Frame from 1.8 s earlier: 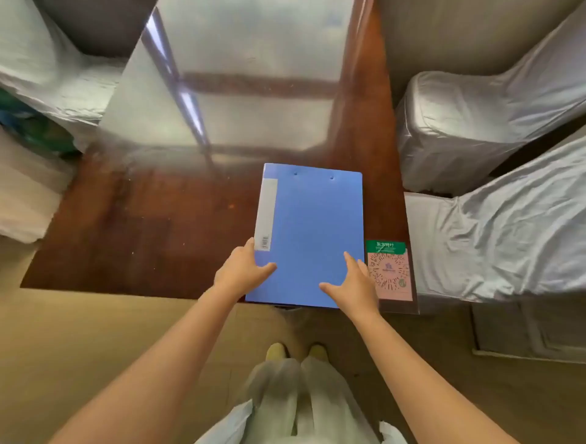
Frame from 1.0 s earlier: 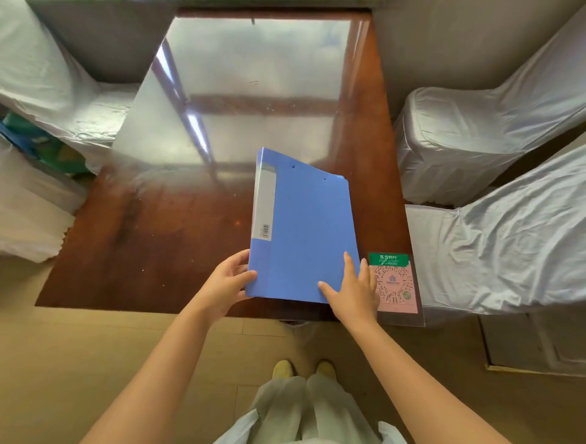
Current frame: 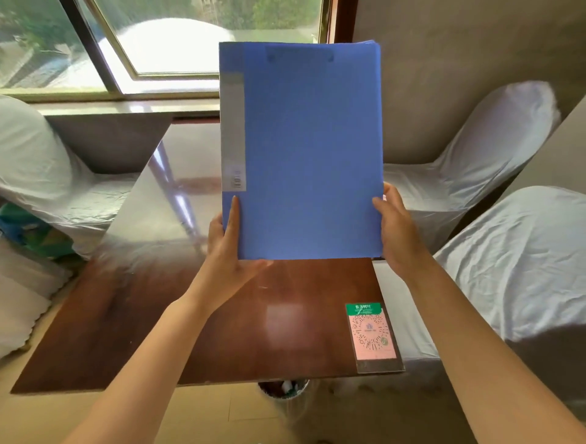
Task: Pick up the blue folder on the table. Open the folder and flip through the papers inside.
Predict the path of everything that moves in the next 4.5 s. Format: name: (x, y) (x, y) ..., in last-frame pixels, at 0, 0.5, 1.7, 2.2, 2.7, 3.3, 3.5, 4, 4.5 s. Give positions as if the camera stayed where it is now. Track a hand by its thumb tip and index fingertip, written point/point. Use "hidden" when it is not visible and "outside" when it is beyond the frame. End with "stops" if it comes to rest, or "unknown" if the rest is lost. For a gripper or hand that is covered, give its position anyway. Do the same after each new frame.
blue folder: (302, 151) (286, 175) (232, 170) (229, 166) (235, 166) (234, 160) (230, 161) (229, 164) (239, 167)
clipped paper menu pages: hidden (313, 173) (317, 156) (305, 156) (273, 167) (287, 158) (286, 160) (283, 157) (271, 149)
left hand: (270, 261)/(232, 193) (210, 212)/(225, 203) (248, 257)/(239, 232) (264, 257)/(258, 235) (254, 260)/(241, 229) (240, 258)/(234, 228) (240, 258)/(233, 228) (241, 257)/(230, 225) (255, 258)/(261, 239)
right hand: (371, 194)/(358, 180) (362, 214)/(375, 191) (361, 207)/(393, 168) (263, 215)/(250, 188) (340, 201)/(357, 154) (400, 212)/(396, 195) (398, 208)/(398, 202) (465, 174)/(437, 155) (217, 231)/(208, 184)

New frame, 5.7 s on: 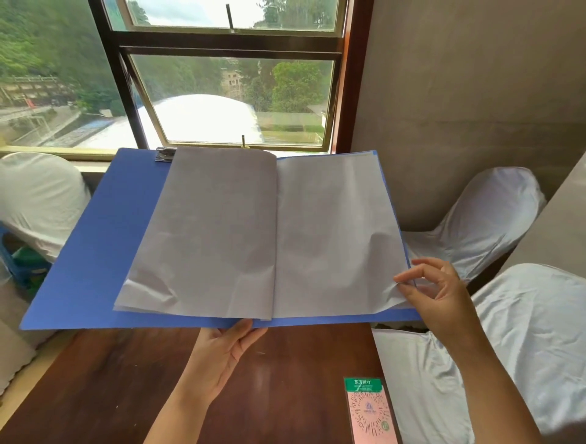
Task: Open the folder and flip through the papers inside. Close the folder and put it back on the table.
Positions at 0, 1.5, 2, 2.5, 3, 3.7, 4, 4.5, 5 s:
blue folder: (247, 236) (256, 242) (259, 236) (240, 237) (291, 250) (293, 264) (285, 307) (284, 350) (284, 356)
clipped paper menu pages: (277, 235) (290, 239) (284, 236) (268, 240) (341, 251) hidden hidden hidden hidden
right hand: (393, 284)/(393, 282) (392, 254)/(425, 207) (401, 276)/(406, 242) (378, 281)/(384, 250) (364, 275)/(365, 237) (364, 287)/(360, 268) (346, 336)/(342, 322) (336, 380)/(334, 376) (308, 439)/(307, 381)

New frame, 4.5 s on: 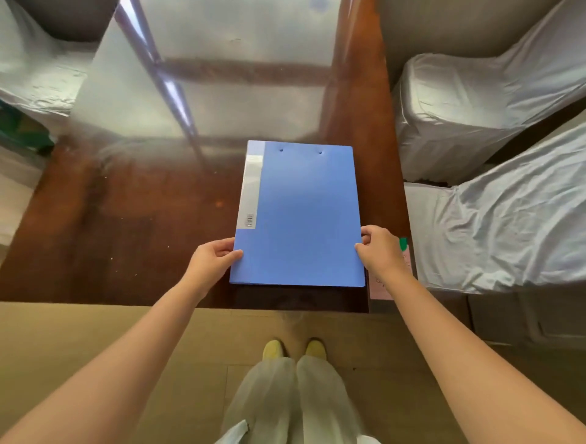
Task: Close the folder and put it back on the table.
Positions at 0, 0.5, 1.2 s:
left hand: (242, 248)/(242, 236) (275, 291)/(265, 232) (261, 320)/(272, 291)
right hand: (356, 240)/(354, 235) (322, 293)/(323, 241) (340, 327)/(335, 293)

